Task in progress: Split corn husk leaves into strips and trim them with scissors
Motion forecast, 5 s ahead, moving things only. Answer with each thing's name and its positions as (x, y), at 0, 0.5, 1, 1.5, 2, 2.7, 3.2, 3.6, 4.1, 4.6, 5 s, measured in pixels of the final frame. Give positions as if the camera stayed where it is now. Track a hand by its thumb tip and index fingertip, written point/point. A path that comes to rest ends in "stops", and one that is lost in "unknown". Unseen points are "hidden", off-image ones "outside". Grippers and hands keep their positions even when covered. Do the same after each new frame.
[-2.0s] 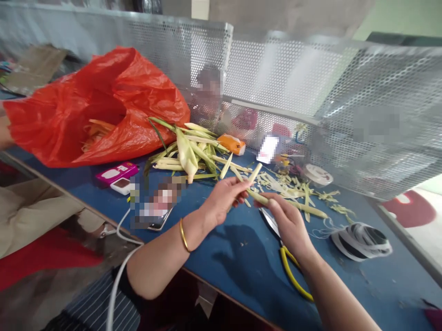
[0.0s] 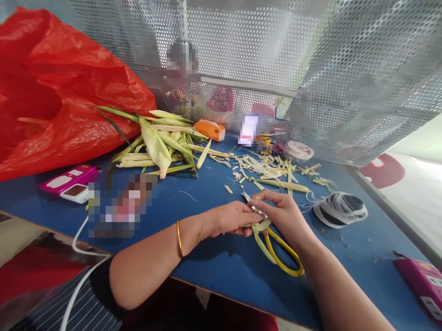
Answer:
crossed corn husk strips: (258, 227) (259, 228) (248, 188) (248, 186) (245, 184) (246, 190) (253, 203) (252, 205) (248, 198) (246, 202) (245, 203)
left hand: (273, 215)/(268, 235) (274, 219)/(269, 238) (252, 184)/(255, 189) (258, 190)/(256, 191) (253, 185)/(252, 189) (253, 188)/(247, 196) (264, 198)/(255, 211) (265, 204)/(260, 213) (256, 190)/(250, 204) (259, 195)/(246, 205) (255, 195)/(244, 207)
right hand: (249, 199)/(251, 207) (261, 190)/(260, 198) (289, 187)/(282, 193) (245, 201)/(243, 214) (260, 194)/(261, 191) (252, 200)/(250, 212) (258, 191)/(255, 196) (260, 188)/(259, 197) (257, 189)/(251, 189) (250, 199)/(249, 205) (252, 199)/(246, 192)

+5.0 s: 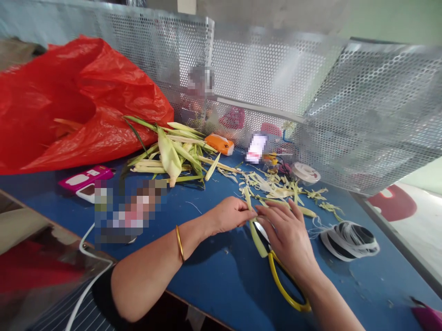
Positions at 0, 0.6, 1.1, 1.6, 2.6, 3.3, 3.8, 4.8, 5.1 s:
crossed corn husk strips: (252, 221) (261, 206) (254, 206) (257, 213) (255, 228) (252, 215) (254, 210) (254, 206) (255, 211)
left hand: (264, 215)/(251, 225) (265, 205)/(260, 212) (256, 202)/(261, 204) (262, 213)/(263, 211) (260, 222)/(260, 231) (263, 211)/(262, 215) (260, 210)/(263, 206) (255, 206)/(257, 199) (258, 210)/(259, 206)
right hand: (260, 218)/(253, 210) (267, 212)/(261, 216) (264, 215)/(260, 212) (265, 214)/(261, 219) (271, 215)/(271, 217) (261, 221)/(252, 219) (250, 229)/(239, 224) (269, 214)/(271, 203) (269, 219)/(258, 215)

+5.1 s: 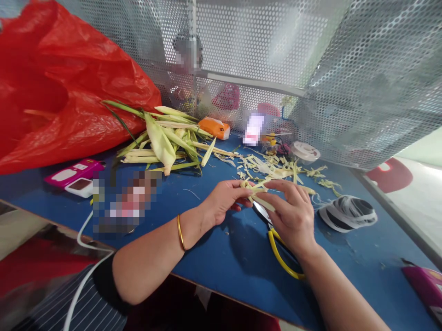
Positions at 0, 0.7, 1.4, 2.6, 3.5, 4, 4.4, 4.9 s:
crossed corn husk strips: (253, 192) (259, 196) (254, 191) (256, 197) (257, 200) (266, 218) (268, 223) (266, 212)
left hand: (256, 192)/(258, 187) (261, 201)/(266, 200) (257, 195)/(257, 192) (256, 203)/(255, 198) (255, 206)/(261, 196) (263, 221)/(275, 213) (265, 223)/(279, 220) (267, 216)/(275, 211)
right hand: (268, 199)/(257, 197) (263, 194)/(270, 205) (264, 197)/(263, 195) (262, 199)/(263, 206) (270, 191)/(268, 193) (265, 201)/(265, 207) (265, 211)/(263, 212) (267, 193)/(267, 197)

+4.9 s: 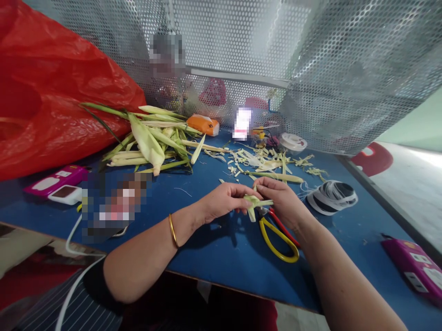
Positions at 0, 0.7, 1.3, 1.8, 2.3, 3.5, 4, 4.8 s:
crossed corn husk strips: (254, 203) (251, 209) (245, 197) (246, 195) (241, 178) (241, 182) stops
left hand: (255, 206)/(263, 201) (264, 209)/(255, 217) (257, 194)/(252, 202) (255, 192)/(253, 200) (251, 183)/(252, 181) (251, 188)/(247, 182) (247, 187)/(240, 185) (247, 183)/(241, 184)
right hand: (254, 185)/(255, 189) (247, 194)/(252, 195) (251, 183)/(254, 193) (259, 180)/(256, 182) (242, 192)/(240, 196) (251, 185)/(251, 185) (258, 184)/(259, 192) (248, 190)/(249, 200)

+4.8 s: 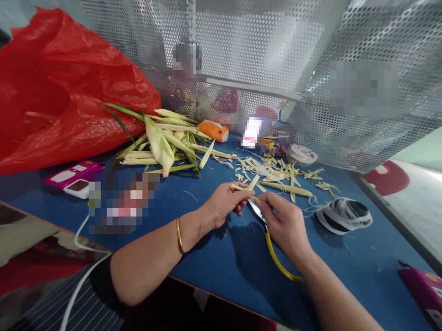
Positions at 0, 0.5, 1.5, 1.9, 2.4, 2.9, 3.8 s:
crossed corn husk strips: (249, 192) (251, 193) (256, 209) (258, 208) (258, 207) (258, 224) (260, 220)
left hand: (257, 193)/(251, 193) (260, 196)/(253, 202) (262, 206)/(256, 210) (264, 207)/(256, 213) (261, 198)/(259, 208) (268, 214)/(257, 224) (271, 214)/(259, 223)
right hand: (258, 200)/(258, 210) (259, 201)/(256, 210) (262, 193)/(261, 203) (268, 191)/(268, 201) (276, 185)/(269, 186) (259, 196)/(261, 203) (268, 189)/(265, 195)

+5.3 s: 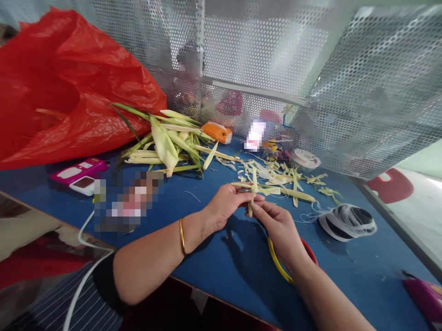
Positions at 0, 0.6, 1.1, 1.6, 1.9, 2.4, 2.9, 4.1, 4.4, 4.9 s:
crossed corn husk strips: (254, 189) (251, 190) (250, 195) (250, 194) (250, 191) (253, 196) (249, 191) (255, 195) (261, 199) (264, 199)
left hand: (259, 195)/(257, 189) (258, 195)/(254, 189) (262, 196)/(257, 202) (256, 193)/(254, 197) (255, 190)/(253, 196) (258, 195)/(257, 197) (253, 190)/(252, 193) (257, 194)/(260, 194) (263, 202)/(267, 193) (258, 204)/(255, 194)
right hand: (251, 204)/(250, 214) (255, 201)/(256, 215) (261, 201)/(258, 200) (261, 203)/(258, 211) (260, 201)/(261, 197) (258, 201)/(255, 211) (256, 200)/(255, 209) (261, 199)/(256, 204) (261, 199)/(258, 200) (268, 195)/(268, 200)

